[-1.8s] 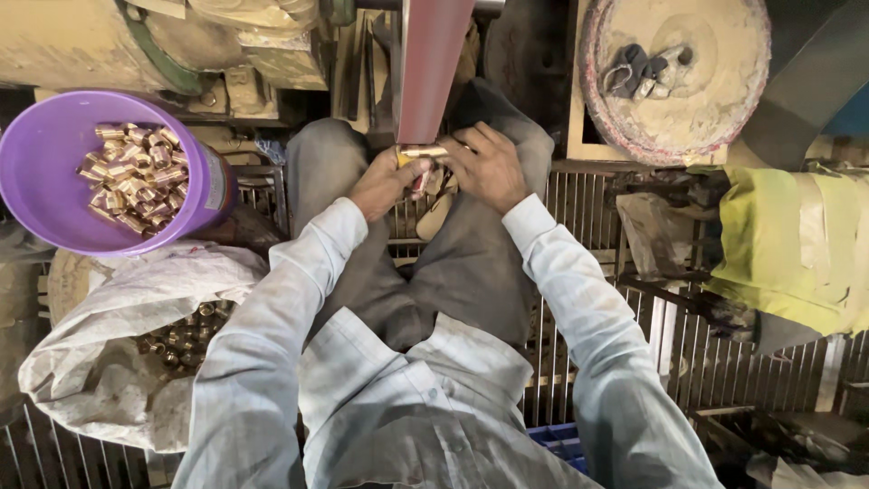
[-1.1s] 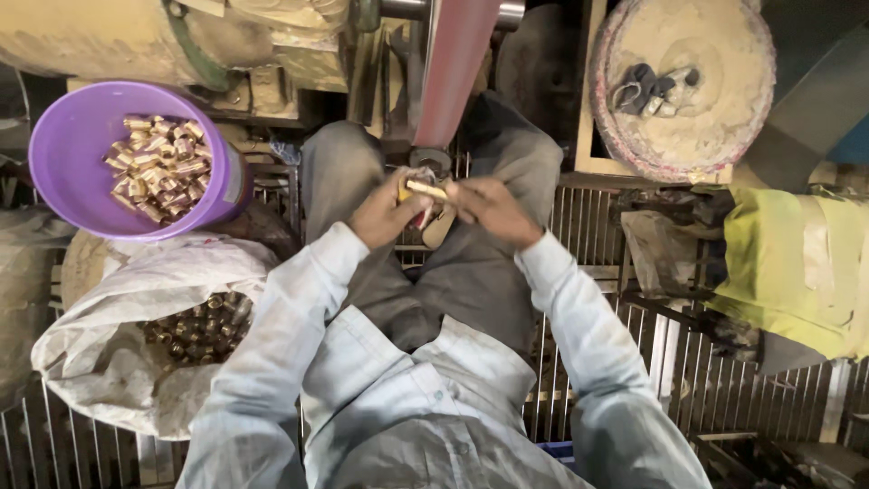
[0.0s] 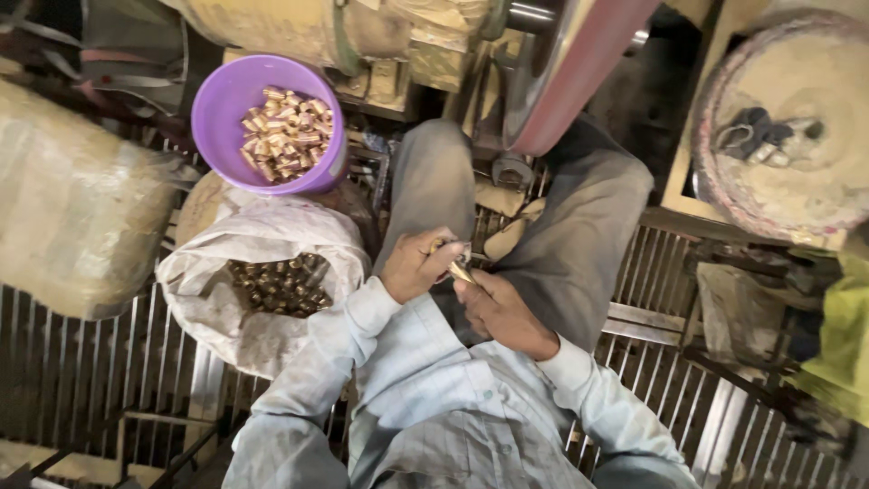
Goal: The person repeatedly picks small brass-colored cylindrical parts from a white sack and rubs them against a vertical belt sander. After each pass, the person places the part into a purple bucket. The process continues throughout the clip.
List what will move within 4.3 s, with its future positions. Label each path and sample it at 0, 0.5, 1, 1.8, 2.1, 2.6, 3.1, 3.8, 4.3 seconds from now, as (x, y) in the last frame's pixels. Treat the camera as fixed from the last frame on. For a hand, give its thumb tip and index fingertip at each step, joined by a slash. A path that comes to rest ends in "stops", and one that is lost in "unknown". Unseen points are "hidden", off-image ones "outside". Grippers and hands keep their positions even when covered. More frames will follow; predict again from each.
left hand: (457, 246)/(457, 253) (264, 144)/(270, 143) (201, 112)/(207, 121) (278, 254)/(262, 234) (265, 243)/(244, 230) (270, 248)/(250, 247) (263, 223)/(247, 214) (252, 223)/(234, 208) (252, 226)/(234, 208)
right hand: (460, 282)/(459, 297) (473, 289)/(483, 293) (473, 297)/(485, 303) (470, 290)/(483, 300) stops

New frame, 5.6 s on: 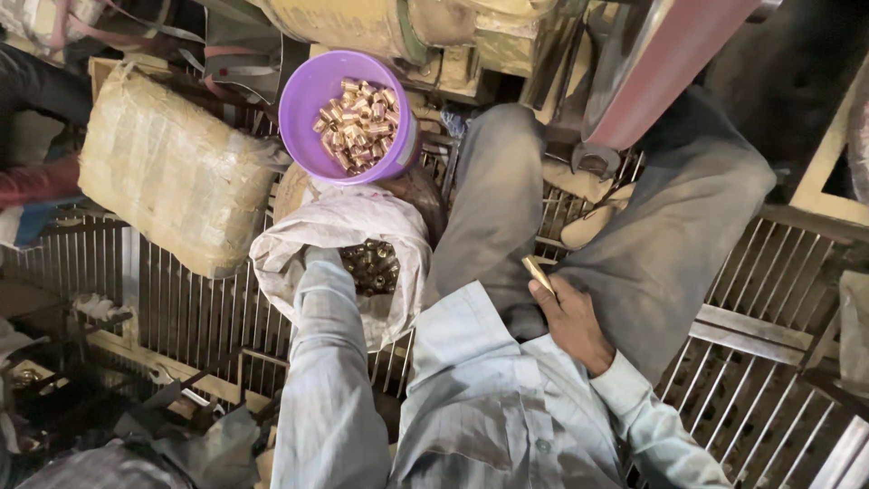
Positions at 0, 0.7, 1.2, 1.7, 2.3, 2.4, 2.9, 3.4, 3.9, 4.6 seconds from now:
left hand: (352, 200)/(334, 191) (358, 208)/(340, 206) (369, 236)/(347, 248) (362, 204)/(338, 198) (365, 216)/(341, 196) (369, 221)/(347, 198) (397, 251)/(384, 240) (368, 214)/(353, 196) (367, 228)/(349, 220) (384, 257)/(385, 256)

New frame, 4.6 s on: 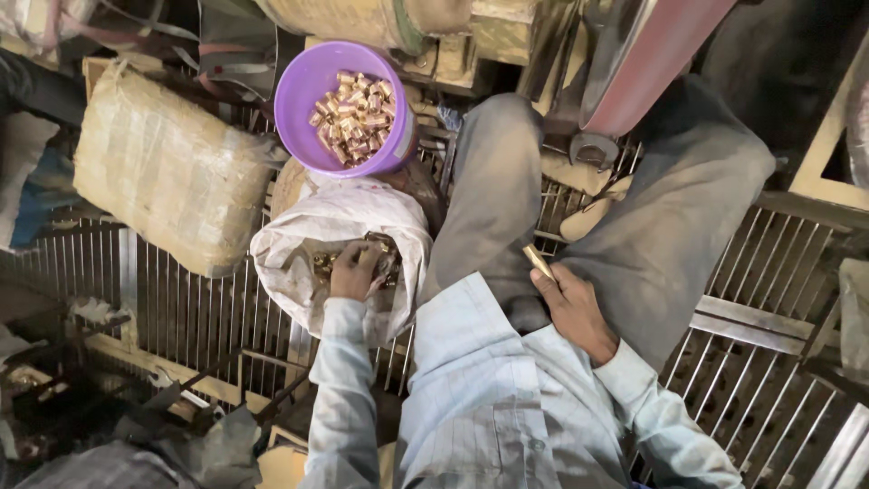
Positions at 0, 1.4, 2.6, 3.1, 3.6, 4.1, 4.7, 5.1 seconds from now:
brass-tipped holding rod: (539, 264) (571, 292) (560, 292) (557, 288) (554, 298) (557, 286) (550, 291) (550, 281)
small brass cylindrical part: hidden (541, 273) (534, 257) (535, 266) (536, 281) (545, 274) (538, 279) (537, 267)
left hand: (377, 247)/(378, 246) (508, 235)/(529, 237) (521, 256)/(534, 243) (535, 272)/(544, 249) (537, 269)/(543, 267) (544, 258)/(548, 256) (537, 263)/(543, 264) (534, 248)/(538, 252)
right hand: (538, 273)/(548, 284) (541, 289)/(547, 276) (552, 296)/(568, 270) (563, 307)/(565, 277) (547, 313)/(561, 289) (568, 290)/(550, 298) (567, 297)/(548, 312) (538, 300)/(543, 286)

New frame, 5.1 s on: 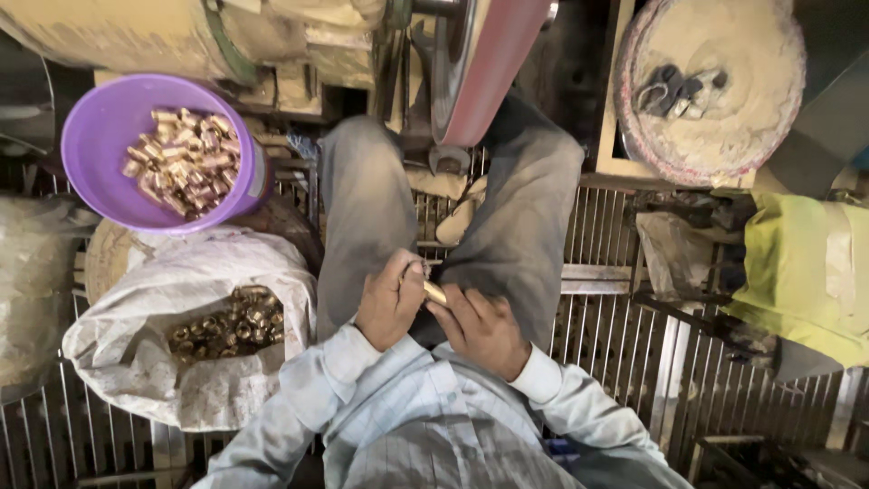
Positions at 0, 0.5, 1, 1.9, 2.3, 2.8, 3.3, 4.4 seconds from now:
brass-tipped holding rod: (439, 295) (449, 300) (472, 287) (478, 267) (482, 222) (483, 162) stops
small brass cylindrical part: (424, 285) (428, 288) (444, 280) (451, 261) (456, 218) (459, 159) stops
small yellow support tool: hidden hidden (407, 276) (430, 265) (436, 221) (445, 165) stops
left hand: (417, 268)/(420, 270) (412, 266)/(421, 261) (417, 282)/(421, 253) (444, 277)/(456, 249) (451, 233)/(457, 220) (461, 172)/(469, 175) (460, 166)/(463, 171) (461, 164)/(466, 168)
right hand: (433, 315)/(434, 301) (437, 306)/(440, 287) (469, 298)/(480, 275) (480, 279)/(482, 254) (489, 231)/(489, 210) (486, 172)/(487, 155) (480, 164)/(480, 155) (474, 158)/(483, 172)

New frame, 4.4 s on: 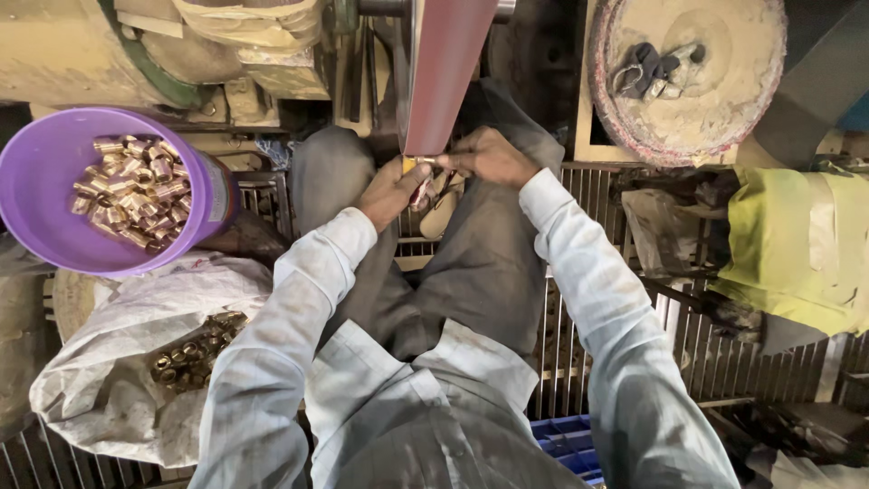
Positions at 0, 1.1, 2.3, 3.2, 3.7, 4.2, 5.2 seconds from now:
brass-tipped holding rod: (445, 160) (443, 160) (442, 158) (449, 180) (443, 161) (442, 157) (444, 184)
small brass cylindrical part: (424, 160) (420, 159) (419, 158) (424, 179) (419, 160) (419, 157) (422, 183)
small yellow support tool: (409, 166) (405, 165) (405, 163) (406, 183) (405, 167) (406, 164) (406, 190)
left hand: (427, 167)/(434, 169) (426, 170)/(437, 168) (425, 165)/(432, 162) (427, 192)/(431, 178) (425, 170)/(433, 169) (426, 167)/(434, 165) (429, 194)/(432, 185)
right hand: (441, 160)/(452, 171) (460, 170)/(451, 151) (442, 155)/(446, 163) (450, 189)/(454, 168) (445, 168)/(446, 154) (439, 159)/(442, 153) (449, 179)/(449, 191)

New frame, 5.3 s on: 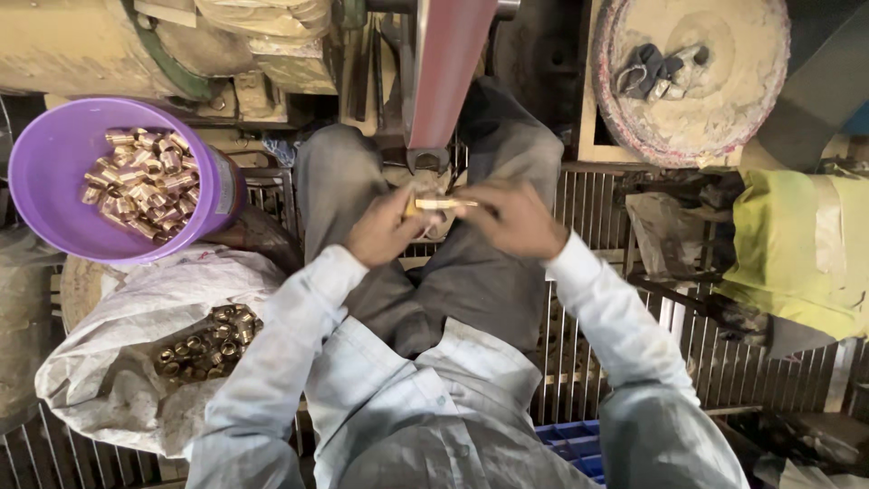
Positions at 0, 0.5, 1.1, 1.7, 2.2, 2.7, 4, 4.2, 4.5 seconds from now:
brass-tipped holding rod: (458, 204) (466, 242) (448, 158) (447, 153) (448, 160) (449, 154) (449, 162) (441, 155) (441, 152)
small brass cylindrical part: (429, 204) (438, 240) (425, 156) (425, 153) (424, 160) (424, 154) (424, 161) (418, 155) (417, 153)
small yellow support tool: (410, 208) (418, 243) (410, 164) (410, 161) (410, 167) (409, 162) (410, 170) (406, 164) (405, 161)
left hand: (433, 217)/(435, 190) (442, 254)/(442, 217) (432, 168)/(441, 162) (433, 162)/(440, 159) (434, 170)/(439, 162) (434, 164)/(440, 159) (432, 176)/(438, 163) (428, 166)/(436, 161) (429, 163)/(436, 160)
right hand: (462, 211)/(459, 194) (468, 246)/(477, 224) (460, 163)/(454, 150) (450, 155)/(446, 148) (453, 155)/(457, 175) (462, 157)/(455, 143) (457, 171)/(454, 152) (454, 160)/(448, 144) (448, 161)/(446, 146)

